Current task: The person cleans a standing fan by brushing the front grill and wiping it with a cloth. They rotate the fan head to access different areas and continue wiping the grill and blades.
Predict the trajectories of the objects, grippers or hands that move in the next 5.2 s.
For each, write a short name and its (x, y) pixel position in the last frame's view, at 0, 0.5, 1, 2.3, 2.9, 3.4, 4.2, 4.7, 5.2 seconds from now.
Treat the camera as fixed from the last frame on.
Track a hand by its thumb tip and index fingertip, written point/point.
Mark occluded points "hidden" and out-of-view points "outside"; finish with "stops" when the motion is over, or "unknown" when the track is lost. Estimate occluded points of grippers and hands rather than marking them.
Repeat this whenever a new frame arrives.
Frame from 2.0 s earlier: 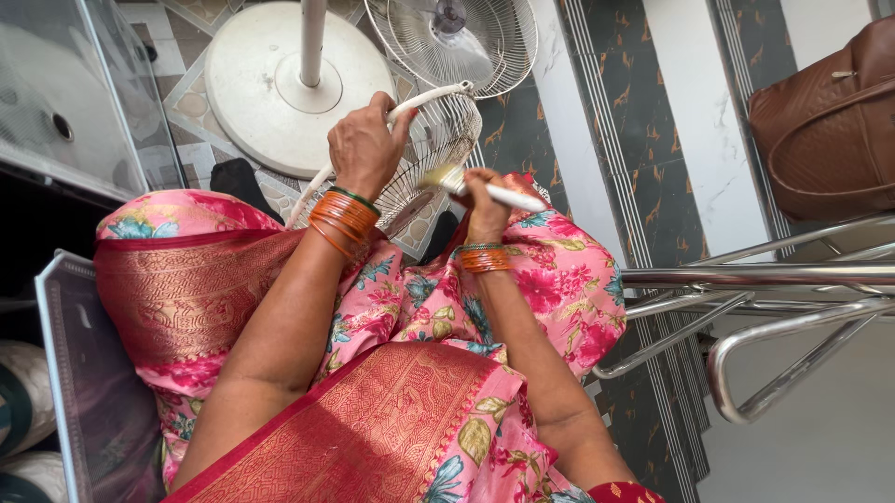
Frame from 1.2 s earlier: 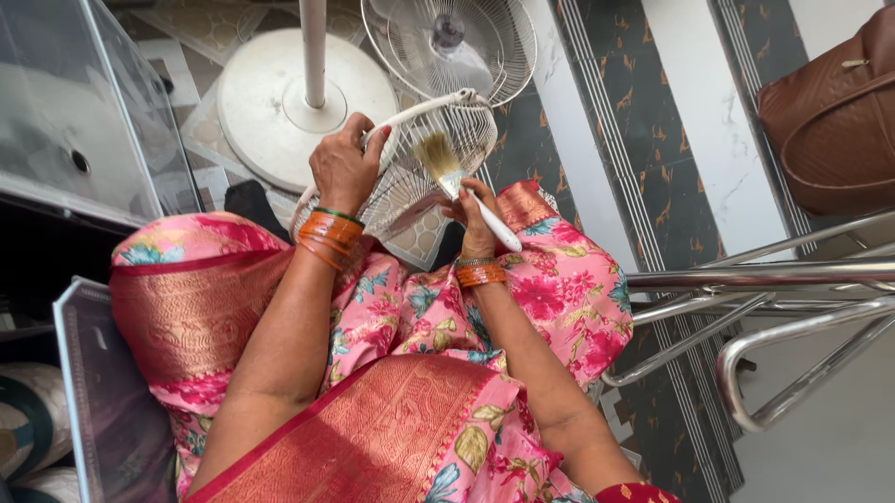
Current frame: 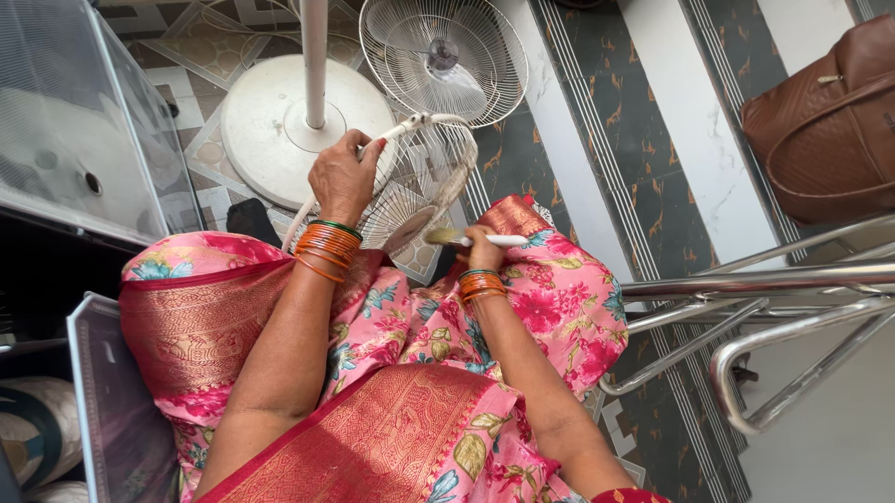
white-handled paintbrush: (473, 239) (461, 163) (441, 225) (449, 196) (442, 221) (442, 238) (463, 171) (454, 215) (452, 236)
left hand: (382, 141)/(370, 153) (385, 144)/(368, 158) (359, 136)/(352, 127) (381, 138)/(363, 149) (364, 150)/(379, 128) (375, 134)/(359, 136) (378, 141)/(361, 160) (379, 145)/(371, 128) (387, 142)/(359, 143)
right hand: (469, 229)/(468, 228) (461, 157)/(460, 153) (435, 224)/(434, 219) (450, 195)/(449, 188) (443, 218)/(440, 212) (442, 233)/(438, 230) (462, 170)/(462, 160) (453, 215)/(452, 209) (447, 229)/(445, 225)

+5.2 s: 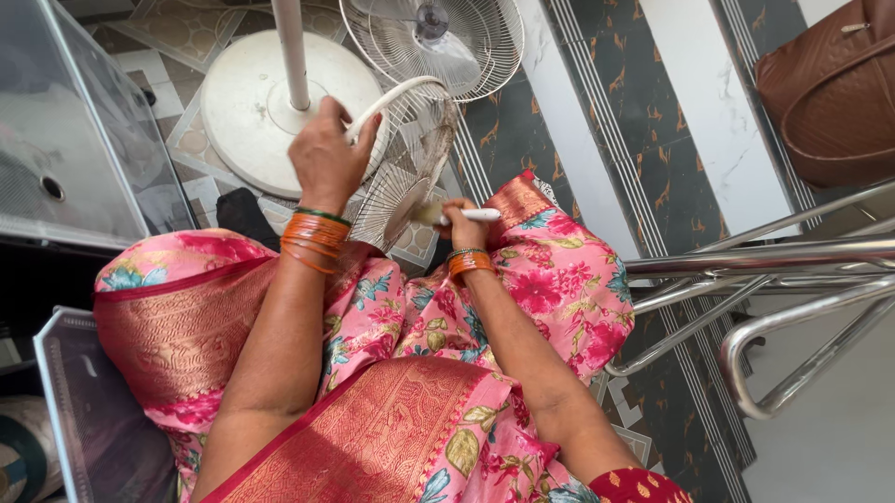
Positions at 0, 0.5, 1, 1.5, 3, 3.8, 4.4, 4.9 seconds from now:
white wire front fan grill: (394, 168) (393, 171) (383, 149) (383, 147) (381, 141) (385, 144) (390, 144) (374, 135)
white-handled paintbrush: (453, 214) (446, 148) (441, 194) (462, 196) (425, 202) (437, 197) (457, 186) (429, 194)
left hand: (372, 118)/(343, 122) (361, 114)/(352, 135) (348, 110)/(332, 128) (344, 109)/(333, 128) (322, 110)/(311, 132) (328, 112)/(315, 135) (335, 113)/(317, 133) (313, 106)/(307, 120)
right hand: (447, 207)/(445, 203) (448, 150)/(448, 136) (440, 189)/(437, 181) (453, 194)/(460, 180) (418, 196)/(410, 189) (439, 189)/(430, 186) (461, 173)/(460, 174) (423, 191)/(421, 191)

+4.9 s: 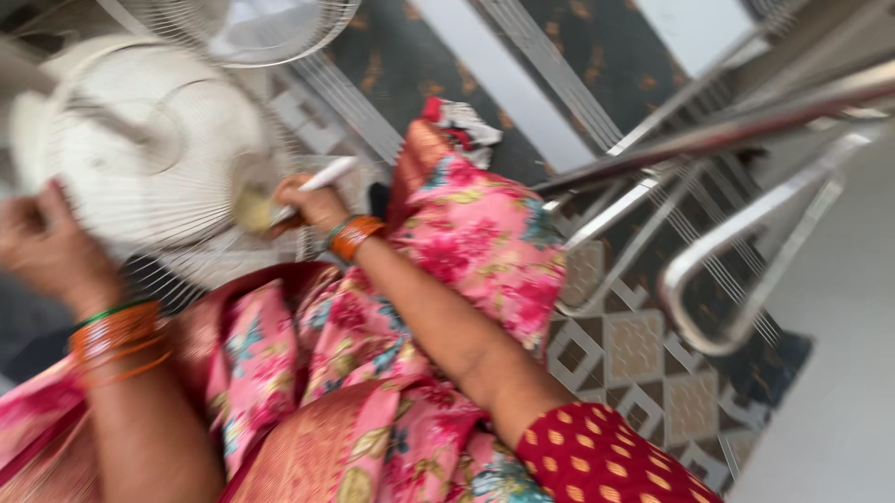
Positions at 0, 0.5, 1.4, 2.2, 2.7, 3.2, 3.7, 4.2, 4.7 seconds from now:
white wire front fan grill: (168, 170) (201, 172) (177, 183) (182, 181) (193, 171) (185, 175) (215, 206) (187, 200) (206, 209)
white-handled paintbrush: (291, 193) (307, 178) (312, 202) (315, 204) (316, 165) (315, 176) (244, 150) (308, 200) (309, 162)
left hand: (51, 185)/(61, 203) (83, 200)/(92, 212) (66, 184)/(73, 216) (74, 176)/(80, 209) (98, 172)/(94, 200) (93, 178)/(92, 203) (148, 194)/(140, 217) (95, 212)/(98, 236) (119, 231)/(104, 213)
right hand: (280, 194)/(280, 194) (287, 172)/(283, 164) (298, 202)/(294, 203) (307, 198)/(304, 197) (301, 161)/(293, 151) (302, 170)/(296, 166) (235, 156)/(230, 135) (296, 198)/(292, 190) (286, 159)/(284, 144)

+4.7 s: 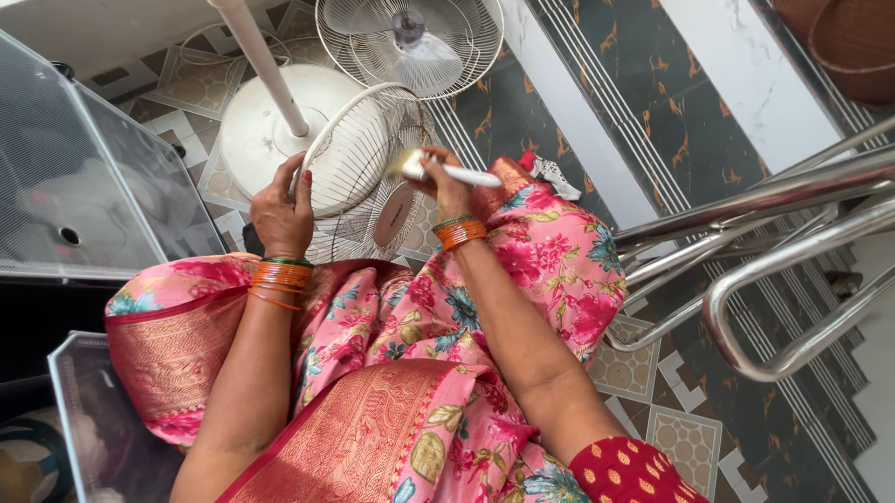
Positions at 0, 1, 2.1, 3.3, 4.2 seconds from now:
white wire front fan grill: (364, 175) (370, 179) (375, 184) (384, 165) (367, 166)
white-handled paintbrush: (439, 169) (445, 194) (420, 161) (448, 187) (426, 194)
left hand: (305, 171)/(302, 156) (306, 172)/(305, 164) (321, 172)/(317, 161) (324, 142)/(329, 162) (301, 153)/(301, 182)
right hand: (424, 162)/(425, 151) (437, 189)/(434, 189) (416, 157)/(416, 146) (437, 177)/(434, 174) (420, 192)/(419, 188)

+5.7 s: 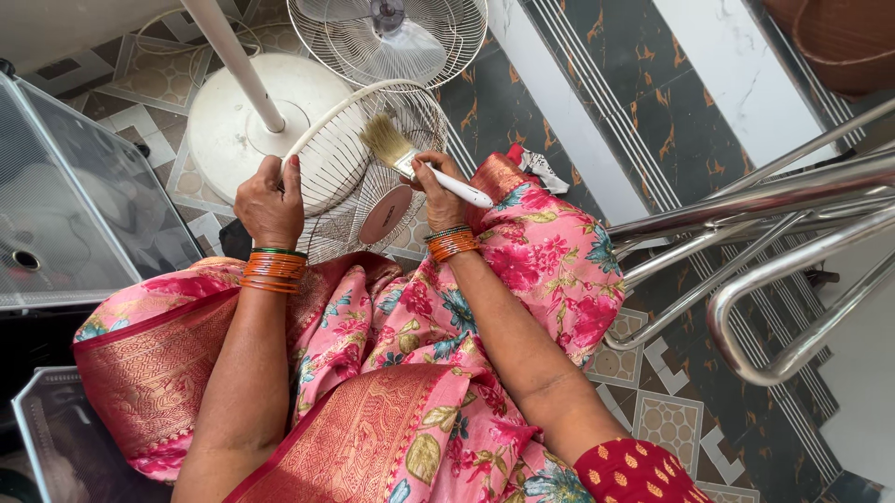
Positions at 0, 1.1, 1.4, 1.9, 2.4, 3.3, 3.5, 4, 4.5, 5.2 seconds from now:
white wire front fan grill: (364, 170) (370, 177) (374, 186) (360, 167) (366, 176) (351, 168) (350, 171) (345, 158) (341, 167) (342, 158)
white-handled paintbrush: (422, 168) (462, 131) (452, 129) (433, 183) (461, 162) (422, 222) (431, 203) (432, 190) (422, 189) (429, 186)
left hand: (292, 157)/(282, 185) (301, 156)/(289, 183) (309, 159)/(295, 184) (280, 155)/(276, 185) (295, 160)/(284, 183) (273, 153)/(269, 185) (274, 156)/(270, 184) (265, 153)/(265, 184) stops
right hand: (417, 164)/(417, 159) (461, 118)/(463, 112) (449, 124)/(449, 116) (417, 175)/(420, 177) (455, 144)/(452, 146) (408, 227)/(416, 226) (410, 198)/(414, 204) (424, 182)/(421, 180) (414, 186)/(411, 184) (405, 184)/(406, 180)

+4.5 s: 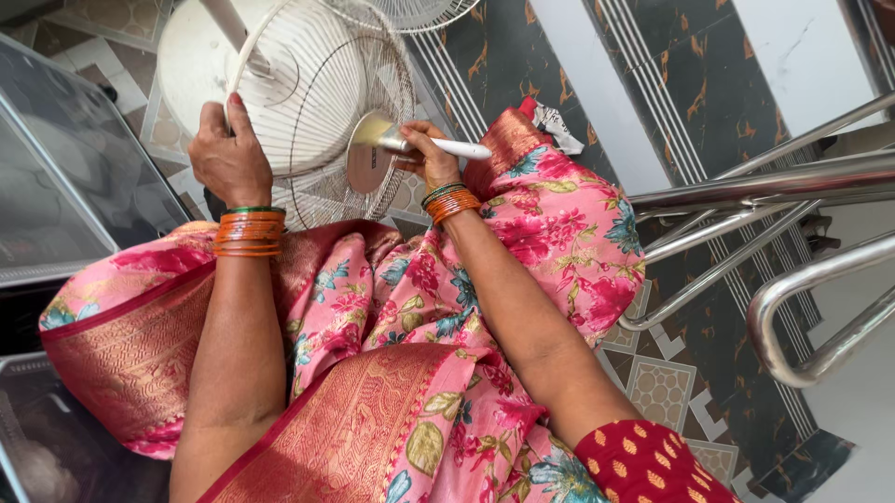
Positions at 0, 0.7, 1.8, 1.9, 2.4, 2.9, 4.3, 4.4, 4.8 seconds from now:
white wire front fan grill: (324, 115) (325, 104) (317, 104) (314, 100) (316, 110) (315, 104) (340, 104) (342, 104) (346, 90)
white-handled paintbrush: (415, 141) (424, 137) (390, 167) (389, 178) (424, 130) (343, 180) (564, 140) (577, 155) (598, 181)
left hand: (231, 94)/(233, 131) (232, 91)/(235, 132) (228, 87)/(234, 127) (225, 86)/(231, 125) (236, 85)/(239, 118) (235, 81)/(241, 118) (255, 101)/(257, 128) (255, 100)/(257, 126) (255, 95)/(261, 120)
right hand: (407, 137)/(404, 135) (397, 135)/(398, 129) (372, 175)/(370, 168) (373, 183)/(372, 179) (422, 118)/(423, 112) (336, 191)/(334, 180) (540, 153)/(560, 136) (542, 169)/(577, 149) (562, 163)/(602, 147)

